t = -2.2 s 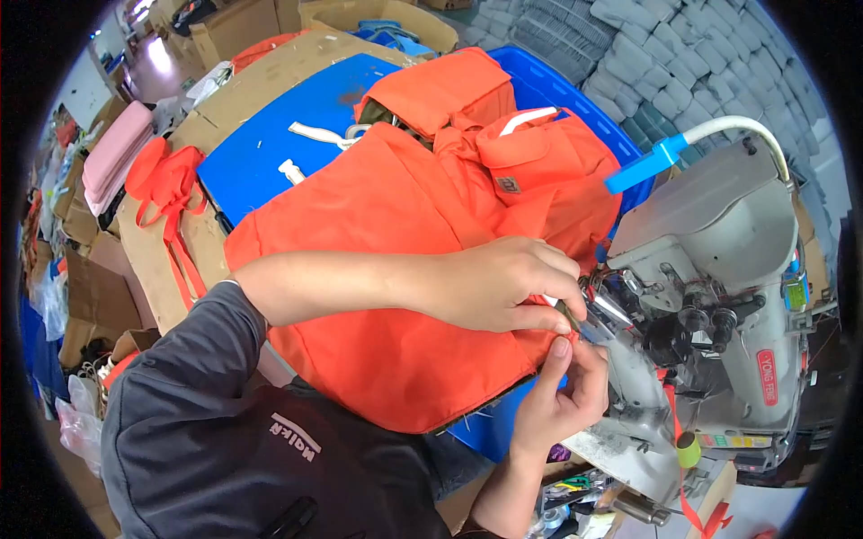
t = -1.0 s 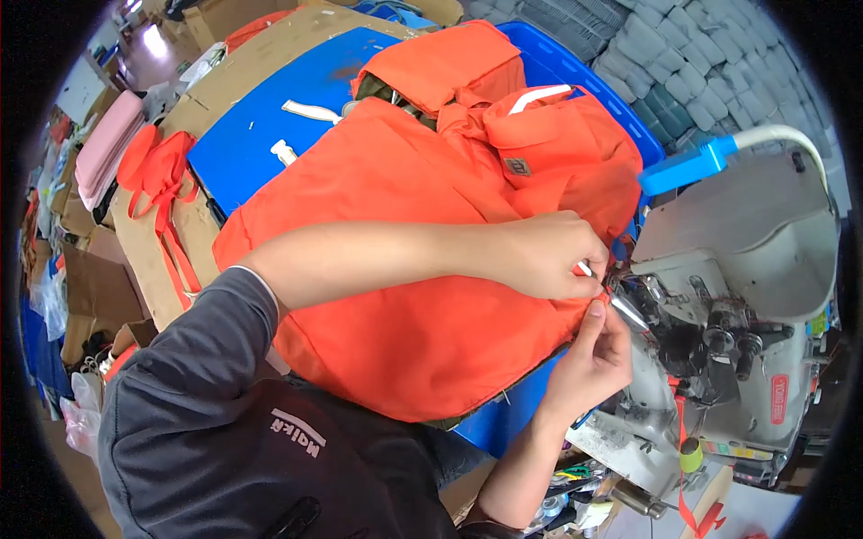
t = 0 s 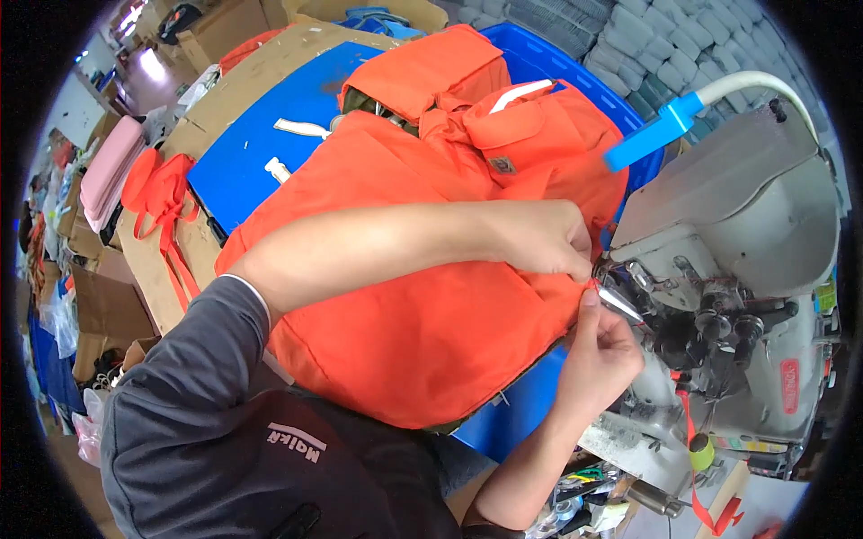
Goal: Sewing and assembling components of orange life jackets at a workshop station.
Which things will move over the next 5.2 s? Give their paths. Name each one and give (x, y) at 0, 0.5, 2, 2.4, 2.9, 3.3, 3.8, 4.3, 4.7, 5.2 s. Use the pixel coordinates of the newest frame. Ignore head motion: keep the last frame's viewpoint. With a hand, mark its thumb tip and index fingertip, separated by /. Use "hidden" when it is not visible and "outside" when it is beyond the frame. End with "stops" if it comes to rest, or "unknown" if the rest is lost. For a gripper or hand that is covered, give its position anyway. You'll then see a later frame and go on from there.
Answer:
orange fabric jacket piece with white label and zipper: (398, 276) (398, 276) (376, 272) (370, 272) (359, 302) (112, 96) (348, 234) (345, 199) (344, 222) (353, 270)
left hand: (578, 278)/(567, 282) (585, 273)/(568, 277) (555, 324)/(549, 319) (550, 331)/(545, 322) (388, 297)/(395, 234) unknown
right hand: (592, 294)/(581, 310) (600, 295)/(586, 314) (567, 331)/(568, 332) (562, 332)/(564, 333) (541, 382)/(552, 386) (651, 294)/(691, 268) (469, 375)/(468, 369) (493, 356)/(500, 348) (423, 422)/(424, 416) (453, 368)/(465, 354)

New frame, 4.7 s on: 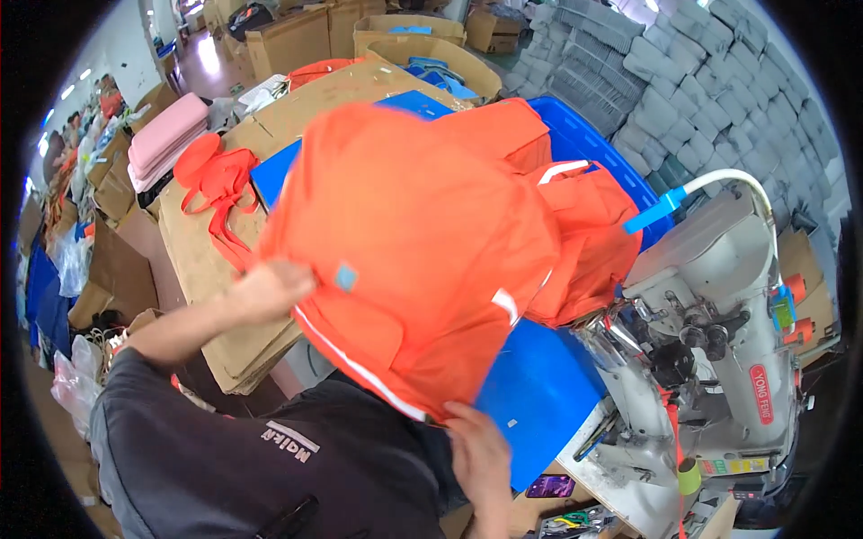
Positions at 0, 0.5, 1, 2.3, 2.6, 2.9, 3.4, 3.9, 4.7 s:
orange fabric jacket piece with white label and zipper: (411, 249) (401, 294) (390, 277) (333, 301) (420, 234) (465, 351) (464, 352) (459, 352) (457, 355)
left hand: (296, 302)/(308, 288) (537, 235)/(537, 222) (492, 184)/(482, 179) (311, 131)/(330, 107) unknown
right hand: (450, 430)/(454, 423) (482, 387)/(493, 377) (433, 330)/(439, 304) (381, 326)/(413, 293) (422, 354)/(437, 328) (535, 486)/(547, 483) (502, 481)/(525, 482) (521, 479)/(542, 493) (521, 478)/(541, 487)

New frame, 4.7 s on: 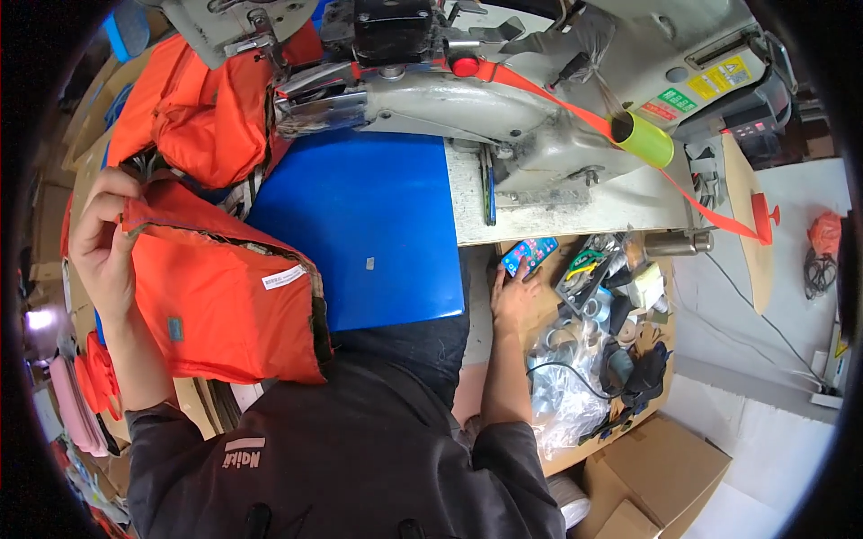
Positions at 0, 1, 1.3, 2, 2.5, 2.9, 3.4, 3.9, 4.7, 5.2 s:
orange fabric jacket piece with white label and zipper: (222, 294) (221, 296) (224, 296) (223, 296) (215, 299) (186, 295) (214, 302) (221, 302) (225, 294) (224, 294)
left hand: (139, 223)/(129, 225) (154, 233)/(141, 232) (155, 239)/(141, 235) (148, 246)/(132, 244) (155, 192)/(145, 200) (184, 227)/(165, 225) (180, 235)/(163, 229) (175, 242)/(160, 234) (170, 215)/(161, 215) (164, 217)/(156, 211)
right hand: (501, 268)/(528, 259) (494, 266)/(530, 278) (495, 266)/(532, 277) (494, 263)/(533, 276) (502, 267)/(541, 272) (506, 260)/(546, 268) (509, 260)/(551, 267) (502, 277)/(526, 266) stops

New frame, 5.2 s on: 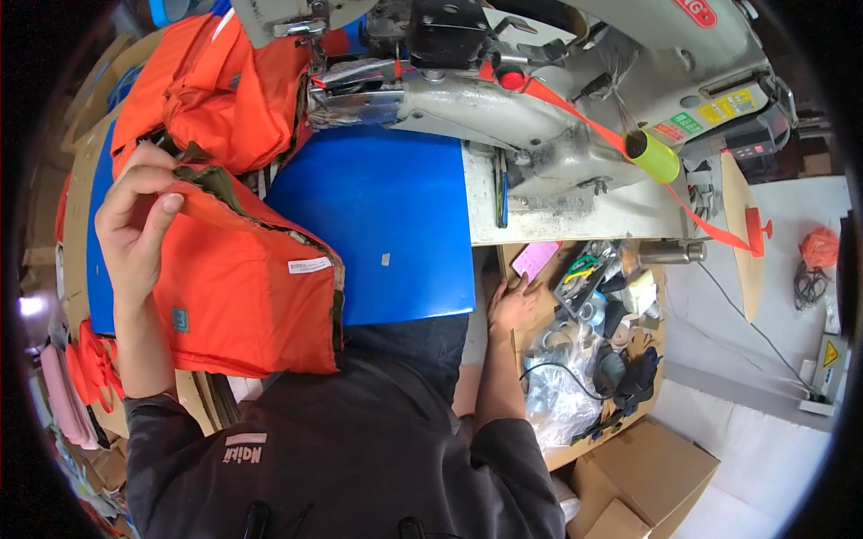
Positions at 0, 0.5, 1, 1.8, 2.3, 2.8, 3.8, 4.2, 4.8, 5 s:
orange fabric jacket piece with white label and zipper: (240, 283) (245, 280) (239, 273) (223, 271) (233, 279) (246, 284) (203, 270) (166, 264) (158, 269) (156, 268)
left hand: (181, 199)/(172, 192) (183, 196)/(174, 191) (185, 169)/(182, 167) (228, 138)/(223, 139) (212, 194)/(208, 189) (204, 194)/(200, 189) (237, 169)/(228, 165) (248, 195)/(235, 188) (260, 169)/(236, 165) (259, 170)/(234, 170)
right hand: (506, 282)/(527, 273) (503, 283)/(527, 272) (515, 284)/(540, 280) (306, 229)/(319, 182) (534, 278)/(551, 273) (535, 272)/(553, 268) (271, 151)/(275, 146) (317, 142)/(312, 146) (295, 150)/(293, 149) (289, 160)/(289, 155)

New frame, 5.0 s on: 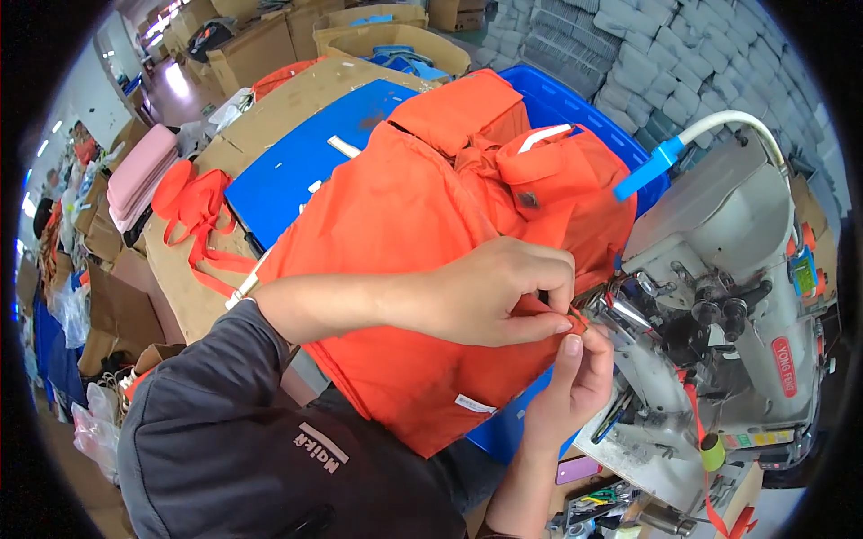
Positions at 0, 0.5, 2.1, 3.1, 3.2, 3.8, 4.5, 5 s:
orange fabric jacket piece with white label and zipper: (405, 283) (405, 287) (440, 296) (436, 294) (435, 294) (443, 294) (452, 299) (449, 285)
left hand: (556, 328)/(546, 313) (565, 330)/(568, 314) (600, 292)/(590, 295) (602, 283)/(596, 286) (603, 283)/(597, 286) (612, 236)/(616, 226) (636, 213)/(626, 206) (553, 373)/(572, 349)
right hand: (569, 335)/(568, 329) (566, 331)/(569, 328) (610, 309)/(597, 319) (762, 443)/(770, 442) (756, 442)/(765, 440) (588, 321)/(575, 321) (603, 313)/(586, 315) (542, 366)/(546, 352)

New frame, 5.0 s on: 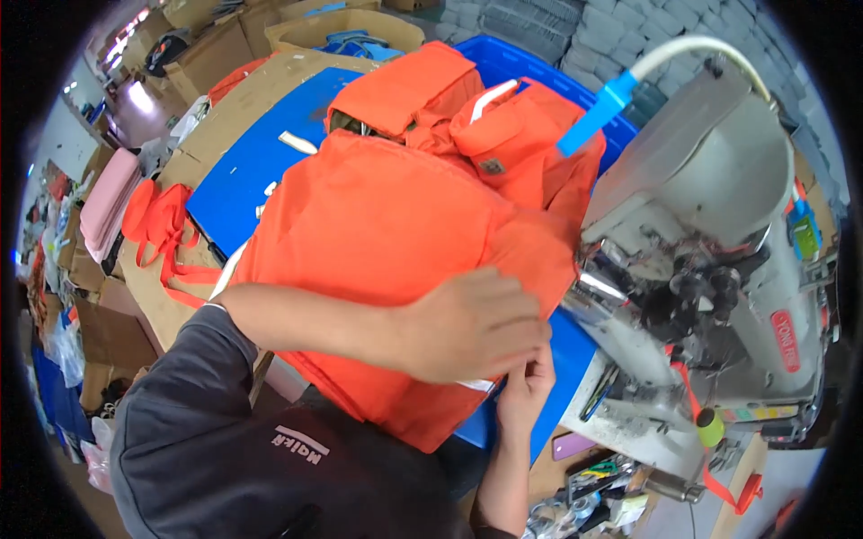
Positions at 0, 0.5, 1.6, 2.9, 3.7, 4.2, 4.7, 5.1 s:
orange fabric jacket piece with white label and zipper: (405, 269) (398, 284) (395, 296) (400, 280) (402, 276) (401, 280) (417, 304) (411, 298)
left hand: (523, 354)/(541, 328) (510, 340)/(528, 306) (505, 303)/(531, 281) (550, 318)/(554, 307) (554, 312)/(571, 289) (540, 335)/(545, 291) (522, 294)/(540, 273) (527, 313)/(544, 292)
right hand: (516, 345)/(520, 330) (502, 354)/(513, 336) (518, 321)/(535, 291) (554, 309)/(557, 287) (568, 303)/(565, 281) (518, 341)/(543, 309) (519, 342)/(539, 306) (512, 341)/(534, 305)

